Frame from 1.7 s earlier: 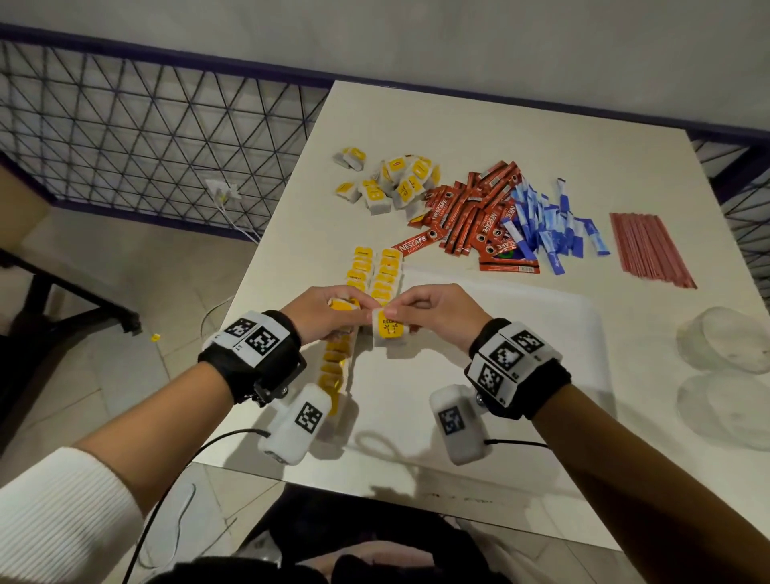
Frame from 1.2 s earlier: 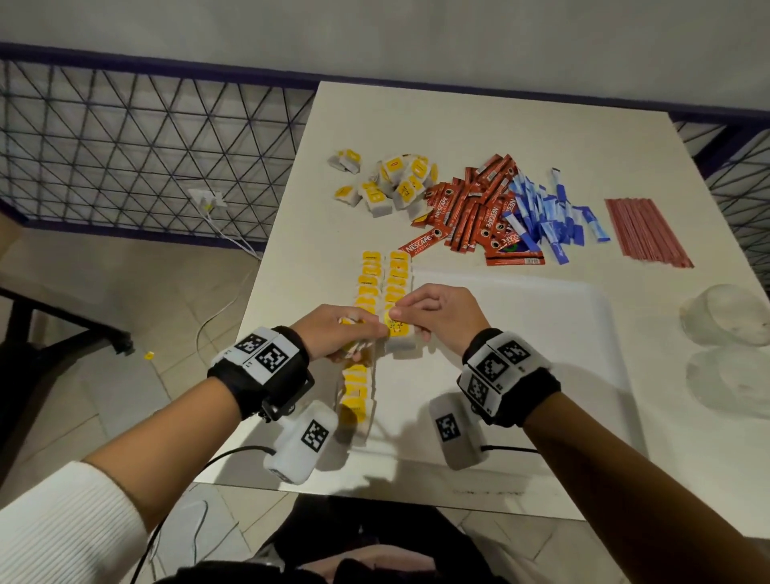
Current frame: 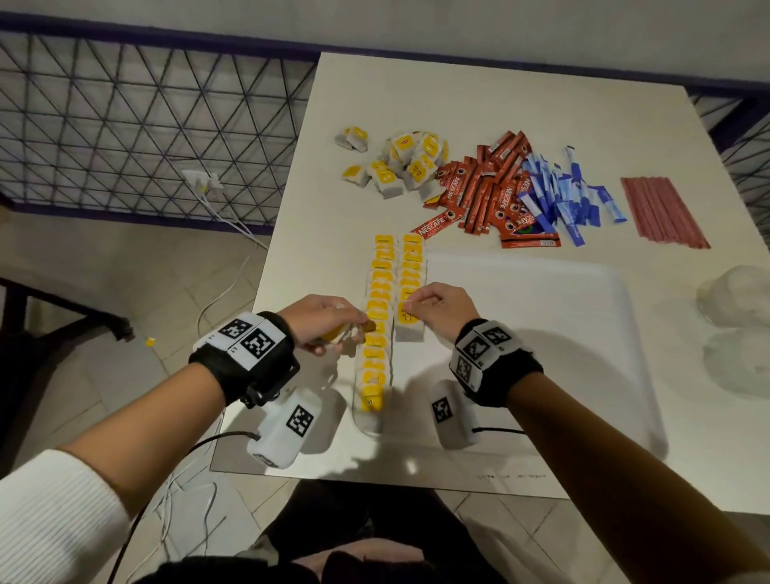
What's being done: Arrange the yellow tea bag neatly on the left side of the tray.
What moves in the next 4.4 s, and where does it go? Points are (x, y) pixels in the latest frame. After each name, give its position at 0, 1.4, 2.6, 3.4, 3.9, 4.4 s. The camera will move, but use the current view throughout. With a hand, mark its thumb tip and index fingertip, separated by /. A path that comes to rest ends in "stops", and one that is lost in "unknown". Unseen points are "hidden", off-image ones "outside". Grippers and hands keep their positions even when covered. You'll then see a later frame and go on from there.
yellow tea bag: (340, 332) (370, 288) (409, 298) (410, 330) stops
left hand: (369, 315)/(368, 326) (369, 303)/(387, 274) (402, 292)/(400, 298) (365, 304)/(378, 302) (351, 310)/(369, 308) (354, 305)/(373, 303)
right hand: (398, 304)/(407, 303) (391, 286)/(396, 292) (410, 290)/(418, 286) (412, 318)/(413, 317) (408, 316)/(415, 311) (405, 348)/(410, 330)

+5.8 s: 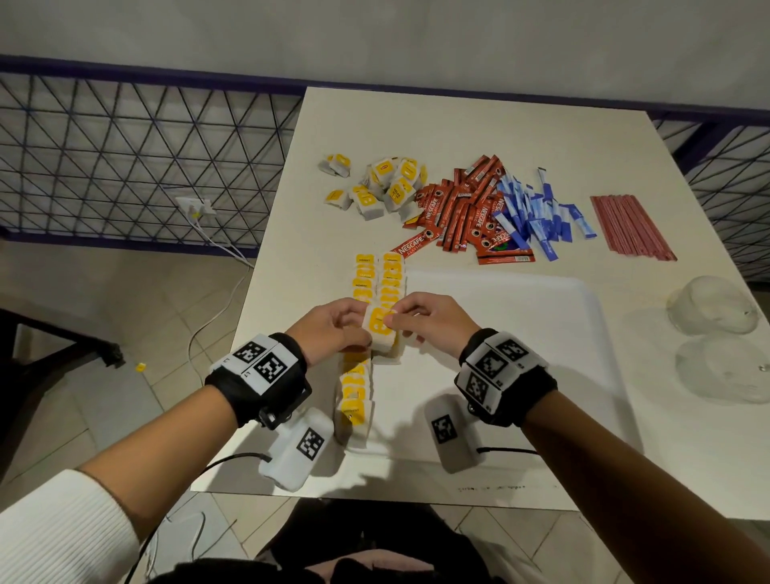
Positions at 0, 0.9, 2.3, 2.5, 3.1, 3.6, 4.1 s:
yellow tea bag: (380, 325) (387, 368) (388, 355) stops
yellow tea bag: hidden hidden hidden hidden (378, 163) (375, 166) (360, 190)
yellow tea bag: hidden (366, 199) (366, 199) (366, 199) (366, 199) (357, 198) (341, 211)
left hand: (370, 339)/(379, 316) (370, 365)/(372, 366) (342, 255)/(346, 253) (335, 232)/(335, 228) (372, 202)/(344, 182) (363, 204)/(343, 195) (359, 201)/(355, 181)
right hand: (380, 317)/(391, 316) (387, 358)/(396, 356) (404, 203)/(410, 206) (395, 192)/(400, 192) (391, 160)/(384, 160) (381, 169)/(375, 169) (358, 201)/(365, 190)

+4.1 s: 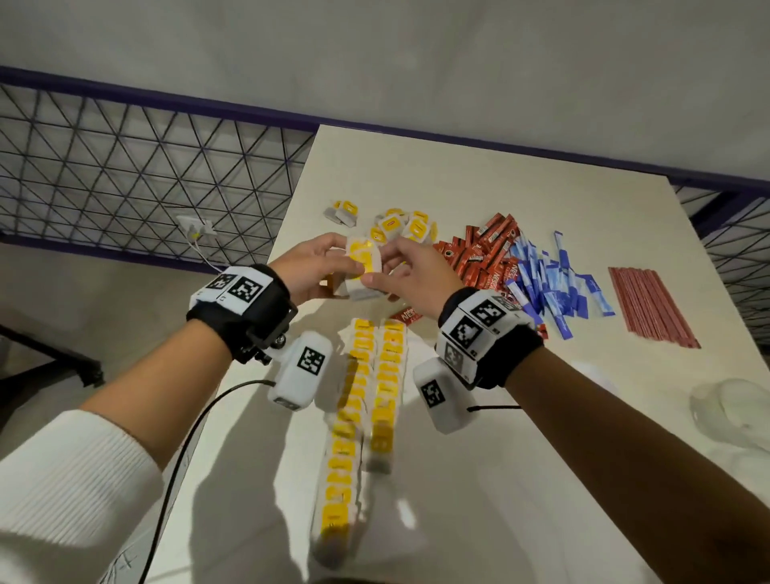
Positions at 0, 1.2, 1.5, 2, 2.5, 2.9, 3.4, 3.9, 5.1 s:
yellow tea bag: (363, 263) (367, 372) (371, 391) (387, 419) (382, 475) (377, 479) (380, 454) (376, 457) hidden
yellow tea bag: (340, 284) (334, 395) (328, 399) (342, 452) (327, 485) (309, 472) (307, 470) (320, 461) (382, 482)
yellow tea bag: hidden hidden (308, 374) (335, 415) (324, 442) (305, 431) (302, 428) (315, 422) (329, 484)
left hand: (361, 272)/(359, 253) (363, 330)/(365, 361) (350, 370)/(349, 370) (374, 415)/(375, 414) (362, 450)/(359, 456) (342, 433)/(340, 445) (339, 430)/(337, 441) (347, 433)/(346, 431) (351, 484)/(354, 503)
right hand: (360, 277)/(369, 263) (373, 367)/(386, 372) (380, 380)/(391, 392) (392, 405)/(404, 405) (379, 454)/(384, 457) (372, 460)/(384, 474) (376, 436)/(387, 437) (380, 432)/(394, 436) (389, 465)/(398, 477)

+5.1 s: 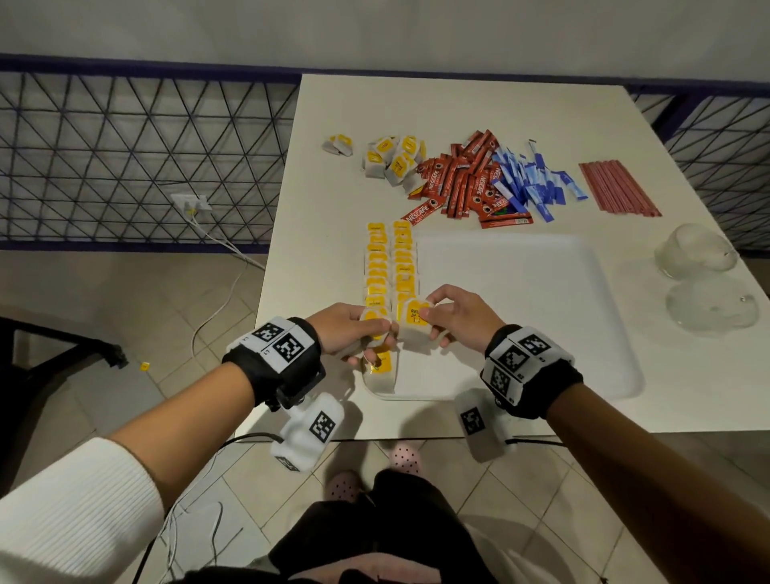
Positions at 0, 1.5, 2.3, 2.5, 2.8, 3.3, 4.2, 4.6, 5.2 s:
yellow tea bag: (374, 323) (360, 317) (403, 311) (411, 314) (412, 332) (413, 340) stops
left hand: (391, 322)/(397, 332) (374, 316)/(378, 321) (403, 308)/(398, 314) (408, 314)/(401, 326) (404, 327)/(403, 310) (414, 328)/(406, 336) (407, 338)/(393, 336) (408, 338)/(393, 322) (368, 247)/(390, 281)
right hand: (419, 310)/(428, 311) (402, 339)/(402, 325) (404, 298)/(412, 300) (415, 299)/(423, 302) (416, 316)/(423, 319) (416, 324)/(424, 330) (409, 321)/(419, 326) (407, 319)/(418, 323) (372, 308)/(381, 299)

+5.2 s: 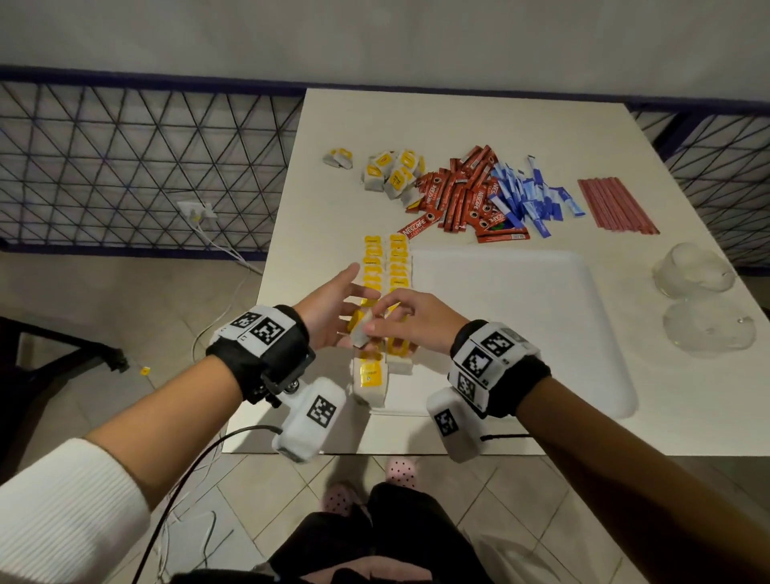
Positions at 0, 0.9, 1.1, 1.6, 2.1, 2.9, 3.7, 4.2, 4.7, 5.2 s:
yellow tea bag: (361, 328) (376, 332) (375, 341) (406, 346) (411, 356) (404, 359) (398, 366) stops
left hand: (360, 263)/(381, 297) (363, 324)/(366, 329) (373, 339)/(367, 344) (401, 353)/(400, 325) (410, 355)/(411, 352) (386, 365)/(385, 346) (412, 370)/(383, 338) (379, 231)/(370, 229) (365, 185)/(356, 184) (378, 179)/(359, 161)
right hand: (362, 324)/(372, 315) (376, 337)/(381, 339) (376, 350)/(381, 349) (405, 347)/(409, 347) (407, 357)/(413, 356) (399, 348)/(408, 344) (397, 327)/(422, 328) (422, 205)/(435, 207) (399, 173)/(413, 174) (388, 189)/(401, 176)

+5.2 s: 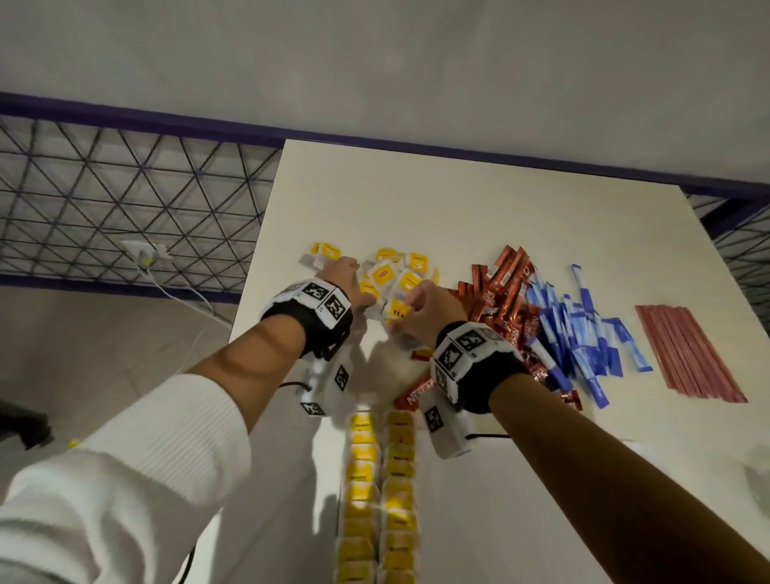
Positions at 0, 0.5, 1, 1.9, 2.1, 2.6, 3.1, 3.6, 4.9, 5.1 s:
yellow tea bag: (397, 313) (400, 331) (393, 375) (411, 580) outside outside outside outside outside outside
yellow tea bag: hidden hidden (343, 379) outside outside outside outside outside outside outside
yellow tea bag: (368, 293) (367, 319) (336, 337) outside outside outside outside outside outside outside
left hand: (375, 298)/(349, 260) (366, 331)/(353, 322) (349, 336)/(330, 344) outside/(421, 568) outside outside outside outside outside outside
right hand: (388, 323)/(407, 304) (394, 332)/(409, 322) (387, 374)/(399, 360) (399, 581)/(400, 530) outside/(411, 562) outside outside outside outside outside

